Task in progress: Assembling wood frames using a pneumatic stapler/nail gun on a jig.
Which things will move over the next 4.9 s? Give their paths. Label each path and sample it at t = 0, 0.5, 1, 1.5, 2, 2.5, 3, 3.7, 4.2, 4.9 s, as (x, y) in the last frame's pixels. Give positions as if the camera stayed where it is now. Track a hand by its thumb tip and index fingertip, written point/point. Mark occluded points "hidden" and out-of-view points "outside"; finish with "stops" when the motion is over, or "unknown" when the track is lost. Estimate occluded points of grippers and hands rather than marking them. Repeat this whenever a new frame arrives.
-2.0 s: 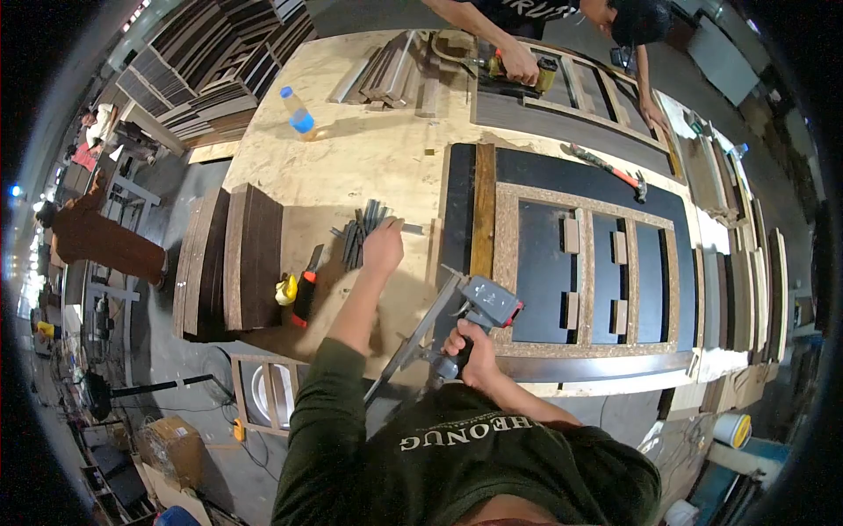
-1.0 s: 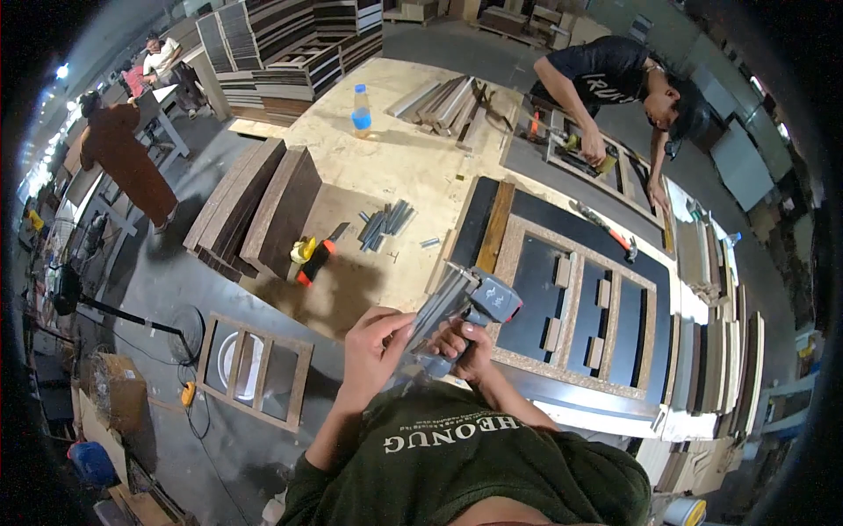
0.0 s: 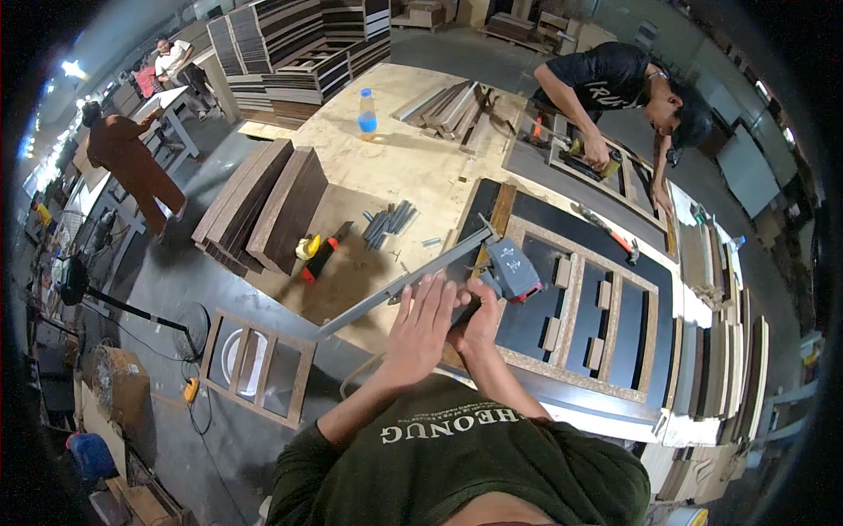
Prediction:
grey pneumatic stapler: (477, 276) (486, 275) (499, 266) (508, 260) (507, 262) (504, 269) (501, 285) (491, 295) (485, 281) (479, 282)
left hand: (439, 323)/(446, 286) (429, 342)/(420, 324) (437, 331)/(433, 318) (434, 323)/(424, 306) (378, 311)/(362, 291) (309, 372)/(334, 333) (421, 419)/(415, 363) (379, 370)/(386, 358) (326, 338)/(349, 337) (313, 343)/(351, 314)
right hand: (474, 279)/(472, 296) (489, 273)/(487, 285) (502, 266)/(501, 277) (514, 262)/(513, 276) (508, 274)/(505, 283) (526, 282)/(513, 296) (536, 281)/(497, 289) (514, 288)/(490, 297) (503, 284)/(481, 301) (491, 298)/(471, 311)

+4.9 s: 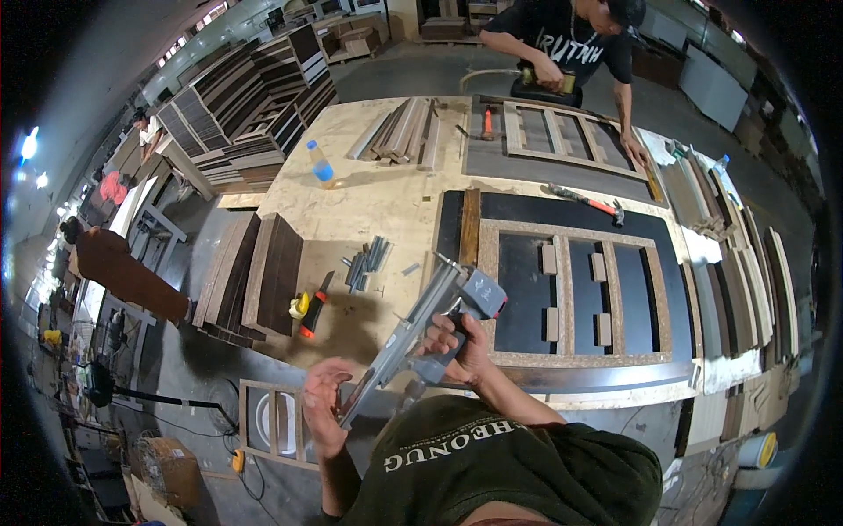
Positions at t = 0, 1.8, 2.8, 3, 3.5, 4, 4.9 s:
grey pneumatic stapler: (448, 302) (407, 345) (663, 389) (694, 408) (685, 405) (683, 394) (592, 393)
left hand: (304, 398)/(338, 363) (356, 361)/(349, 328) unknown
right hand: (468, 313)/(453, 330) (408, 359)/(413, 372) (637, 410)/(632, 416) (680, 426)/(669, 428) (673, 418)/(664, 421) (676, 398)/(670, 405) (587, 445)/(567, 424)

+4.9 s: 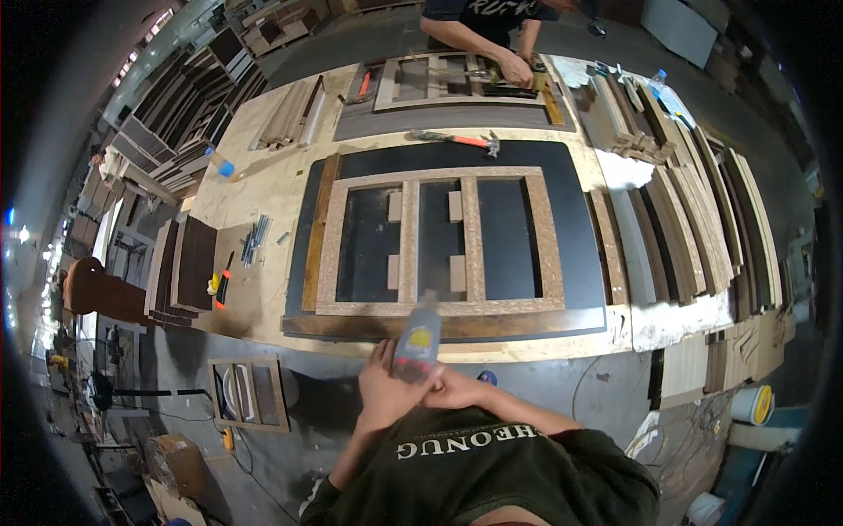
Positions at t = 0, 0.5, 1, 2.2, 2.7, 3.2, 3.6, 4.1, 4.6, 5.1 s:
grey pneumatic stapler: (419, 345) (286, 296) (272, 227) (372, 183) (368, 185) (377, 173) (378, 174) (386, 173) (439, 157) (441, 162)
left hand: (434, 372)/(401, 343) (288, 304)/(299, 315) (272, 243)/(267, 234) (360, 196)/(362, 168) (362, 196)/(358, 176) (376, 185)/(375, 175) (376, 186)/(378, 174) (385, 179)/(384, 175) (434, 166)/(432, 163) (438, 171)/(435, 168)
right hand: (420, 402)/(400, 376) (412, 294)/(404, 272) (524, 180)/(528, 169) (515, 181)/(522, 175) (516, 181)/(524, 174) (516, 180)/(524, 173) (514, 179)/(523, 172) stops

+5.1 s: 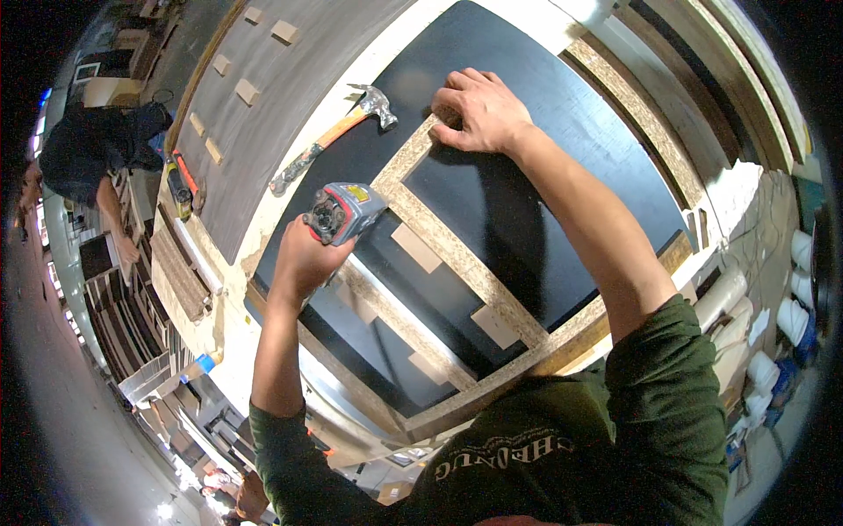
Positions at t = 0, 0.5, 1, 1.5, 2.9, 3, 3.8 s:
grey pneumatic stapler: (342, 214) (346, 203) (349, 202) (346, 202) (482, 364) (480, 361) (473, 358)
left hand: (352, 235)/(344, 227) (358, 226)/(350, 217) (362, 226)/(350, 212) (360, 227)/(350, 214) (507, 373)/(488, 370) (505, 370)/(484, 368) (491, 369)/(474, 369)
right hand: (440, 127)/(445, 105) (439, 129)/(448, 111) (441, 129)/(448, 112) (440, 131)/(448, 114) (470, 113)/(451, 76) (479, 119)/(460, 78) (570, 176)/(561, 150)

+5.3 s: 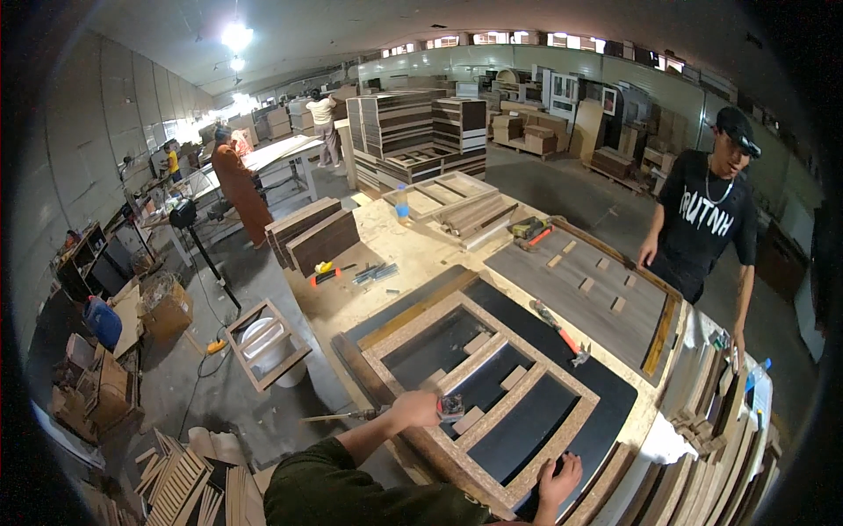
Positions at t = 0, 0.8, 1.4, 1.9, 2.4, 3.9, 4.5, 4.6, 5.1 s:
grey pneumatic stapler: (444, 409) (443, 407) (443, 407) (435, 402) (434, 405) hidden (428, 396) stops
left hand: (438, 422)/(425, 412) (437, 420)/(424, 410) (439, 421)/(425, 409) (433, 418)/(418, 405) (432, 418)/(416, 406) (426, 408)/(416, 396) stops
right hand: (554, 461)/(565, 460) (554, 461)/(563, 461) (552, 464)/(564, 460) (547, 461)/(559, 457) (546, 461)/(558, 456) (701, 517)/(657, 504) unknown

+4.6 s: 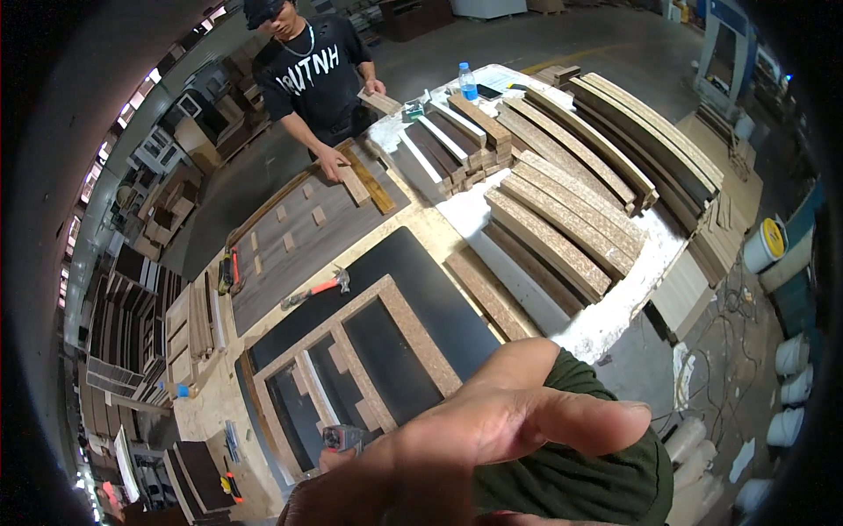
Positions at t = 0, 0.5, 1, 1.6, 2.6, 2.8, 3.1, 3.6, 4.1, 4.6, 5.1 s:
grey pneumatic stapler: (342, 439) (343, 438) (344, 438) (346, 439) (351, 434) (351, 435) (347, 432) (347, 433) (351, 428) (349, 433) (356, 419)
left hand: (351, 440)/(340, 445) (351, 440)/(339, 445) (356, 442)/(344, 447) (356, 445)/(346, 450) (361, 442)/(351, 449) (362, 442)/(351, 449) (360, 439)/(348, 448) (362, 439)/(349, 448) (361, 440)/(351, 445) (362, 440)/(352, 446) (360, 435)/(358, 434)
right hand: outside/(711, 402) (610, 480)/outside outside (569, 482)/outside (436, 342)/(433, 322) (434, 341)/(431, 323) (432, 342)/(428, 322) (432, 343)/(428, 324) (432, 339)/(429, 320) (434, 340)/(430, 320) (442, 339)/(441, 316)

